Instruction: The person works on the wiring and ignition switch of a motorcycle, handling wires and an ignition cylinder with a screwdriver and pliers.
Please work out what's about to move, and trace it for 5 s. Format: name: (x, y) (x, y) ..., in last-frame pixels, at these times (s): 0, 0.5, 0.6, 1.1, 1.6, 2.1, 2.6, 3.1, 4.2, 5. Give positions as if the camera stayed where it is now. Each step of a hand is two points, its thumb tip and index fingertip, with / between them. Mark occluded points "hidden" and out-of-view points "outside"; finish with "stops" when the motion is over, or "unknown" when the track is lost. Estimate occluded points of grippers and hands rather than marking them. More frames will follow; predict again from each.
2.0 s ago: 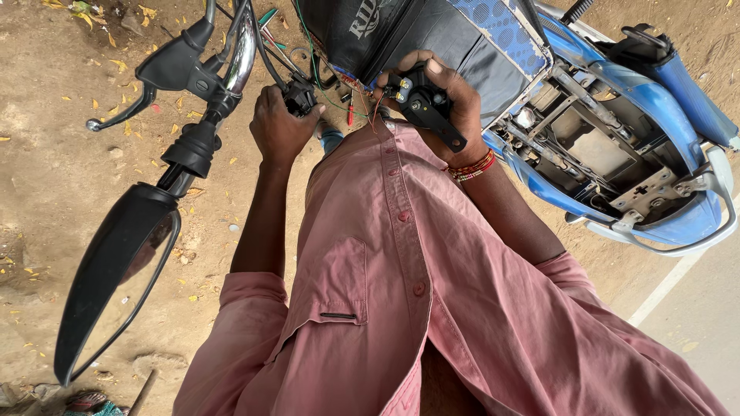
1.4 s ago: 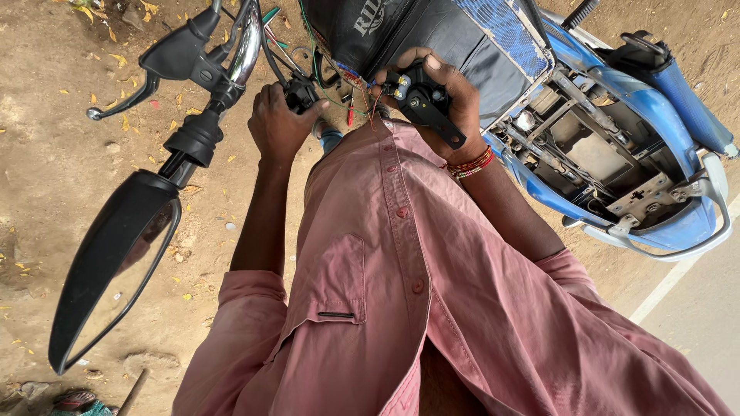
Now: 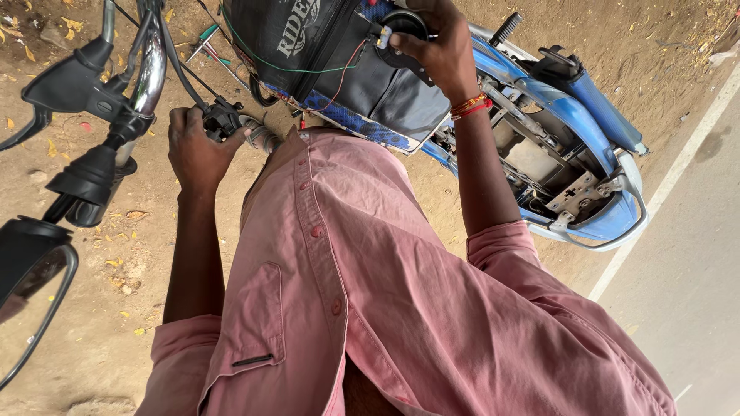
black handlebar switch housing: (221, 119) (222, 123) (224, 125) (224, 126) (220, 131) (227, 135) (235, 136) (250, 131) (228, 133) (233, 132)
left hand: (249, 135)/(204, 115) (251, 137)/(204, 118) (251, 136)/(205, 116) (252, 140)/(213, 117) (238, 141)/(222, 116) (247, 150)/(220, 120) (254, 156)/(218, 117) (264, 156)/(227, 119) (257, 146)/(193, 114) (259, 141)/(199, 112)
right hand: (393, 40)/(407, 7) (373, 27)/(413, 11) (372, 25)/(409, 9) (368, 34)/(406, 8) (250, 152)/(228, 111) (252, 152)/(234, 108) (272, 136)/(253, 109) (270, 146)/(236, 91) (262, 152)/(237, 101) (267, 148)/(246, 102)

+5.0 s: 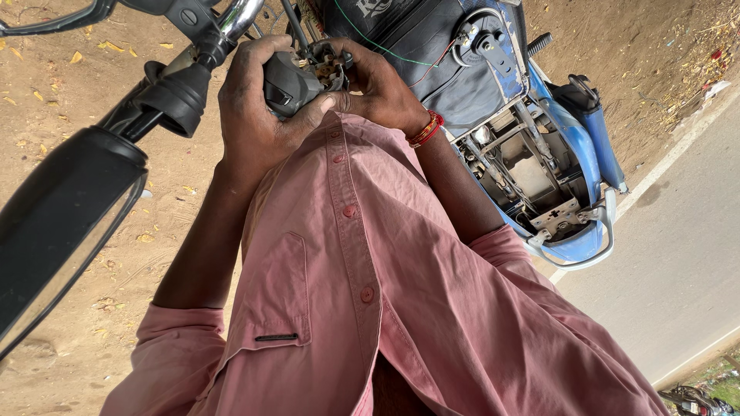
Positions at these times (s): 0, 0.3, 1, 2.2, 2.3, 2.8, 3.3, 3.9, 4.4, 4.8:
black handlebar switch housing: (302, 79) (302, 78) (307, 78) (308, 81) (311, 81) (325, 85) (350, 75) (316, 83) (319, 75) (310, 47)
left hand: (333, 100)/(283, 44) (333, 97)/(283, 43) (329, 98)/(293, 57) (324, 114)/(297, 65) (331, 119)/(303, 70) (332, 119)/(307, 55) (308, 90)/(297, 49) (311, 46)/(314, 43) (304, 44)/(298, 49) (293, 20)/(290, 41)
right hand: (327, 108)/(317, 50) (329, 106)/(317, 51) (330, 102)/(317, 40) (347, 32)/(307, 52) (344, 34)/(308, 48) (356, 30)/(314, 42) (383, 9)/(325, 41) (323, 79)/(329, 42) (305, 105)/(320, 53) (299, 81)/(320, 25)

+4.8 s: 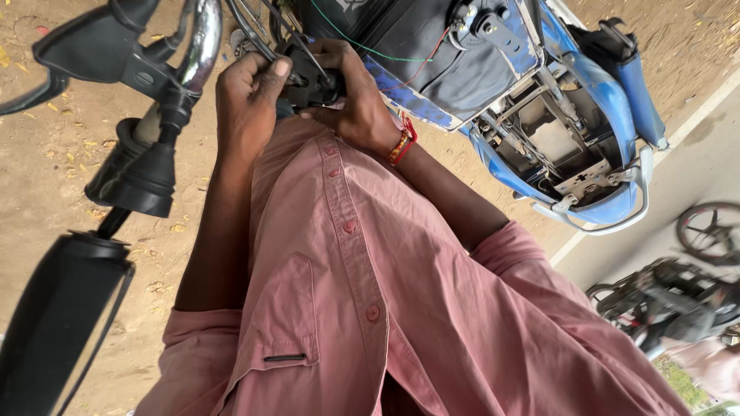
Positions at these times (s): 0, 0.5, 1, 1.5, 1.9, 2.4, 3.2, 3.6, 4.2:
black handlebar switch housing: (310, 81) (304, 69) (306, 71) (312, 59) (327, 52) (343, 49) (361, 52) (374, 67) (380, 74)
left hand: (288, 60)/(289, 75) (284, 55)/(292, 53) (298, 56)/(292, 54) (306, 51)/(297, 55) (334, 52)/(316, 42) (351, 44)/outside (369, 48)/(331, 5) (386, 59)/(361, 15) (395, 57)/(370, 29)
right hand: (304, 116)/(317, 60) (294, 98)/(324, 45) (324, 53)/(305, 47) (349, 54)/(311, 35) (343, 56)/(309, 33) (362, 58)/(321, 35) (381, 62)/(341, 30) (385, 58)/(345, 40) (383, 60)/(353, 45)

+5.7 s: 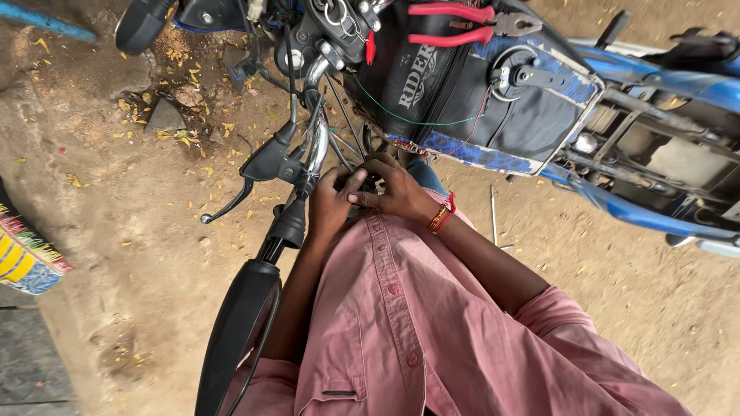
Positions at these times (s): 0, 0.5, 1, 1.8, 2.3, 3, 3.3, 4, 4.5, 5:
black handlebar switch housing: (362, 185) (354, 188) (338, 180) (354, 178) (356, 173) (365, 171) stops
left hand: (358, 175)/(354, 176) (346, 215)/(335, 165) (348, 200)/(351, 171) (374, 184)/(372, 175) (345, 172)/(357, 169) (359, 174)/(358, 181) (358, 180)/(356, 191) (361, 175)/(362, 184) stops
right hand: (355, 200)/(359, 169) (367, 175)/(366, 171) (350, 204)/(317, 165) (346, 159)/(352, 146) (371, 143)/(374, 150) (390, 185)/(380, 159) (392, 184)/(382, 161) (395, 205)/(386, 158) (393, 207)/(383, 162) (393, 207)/(381, 162)

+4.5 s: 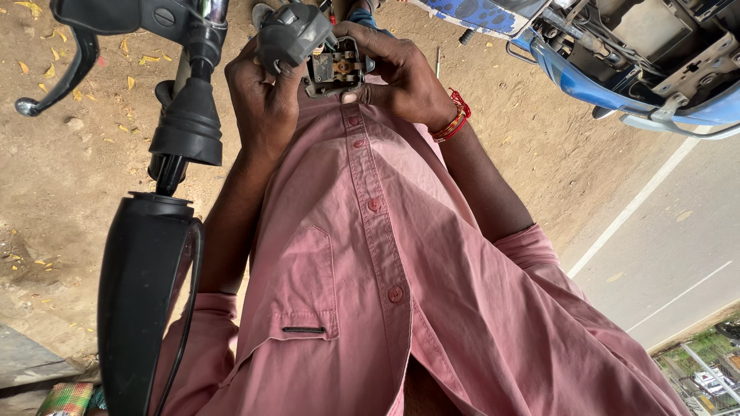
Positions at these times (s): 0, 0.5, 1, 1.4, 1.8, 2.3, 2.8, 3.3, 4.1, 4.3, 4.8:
black handlebar switch housing: (312, 49) (310, 49) (310, 49) (321, 57) (318, 60) (320, 59) (304, 67) (241, 55) outside hidden hidden
left hand: (304, 56)/(304, 61) (302, 55)/(303, 59) (303, 55)/(301, 58) (330, 69)/(307, 61) (326, 74)/(303, 61) (331, 73)/(308, 56) (291, 71)/(292, 53) (217, 64)/(226, 31) outside (279, 9)/(264, 15) unknown
right hand: (345, 102)/(335, 29) (344, 101)/(332, 29) (344, 102)/(333, 29) (348, 97)/(334, 45) (345, 103)/(332, 60) (341, 102)/(331, 43) (336, 99)/(320, 38) (389, 79)/(373, 52) (409, 47)/(401, 41) (379, 43)/(370, 33) (387, 83)/(375, 80)

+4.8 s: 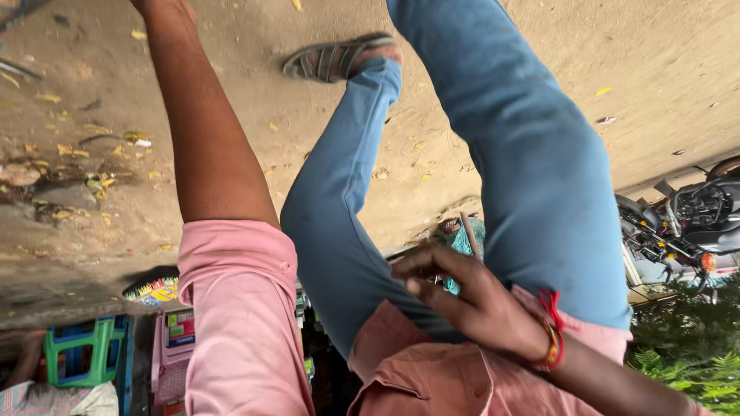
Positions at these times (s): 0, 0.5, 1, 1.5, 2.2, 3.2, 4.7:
black handlebar switch housing: hidden hidden (87, 286) (87, 286) (285, 349) (218, 408) outside
red-handled screwdriver: hidden hidden (316, 192) (333, 288) (316, 320) outside outside
right hand: (416, 287)/(403, 272) (428, 237)/(414, 228) (355, 141)/(362, 121) (208, 247)/(165, 169) (276, 257)/(241, 224) (136, 337)/(153, 314) outside/(127, 364)

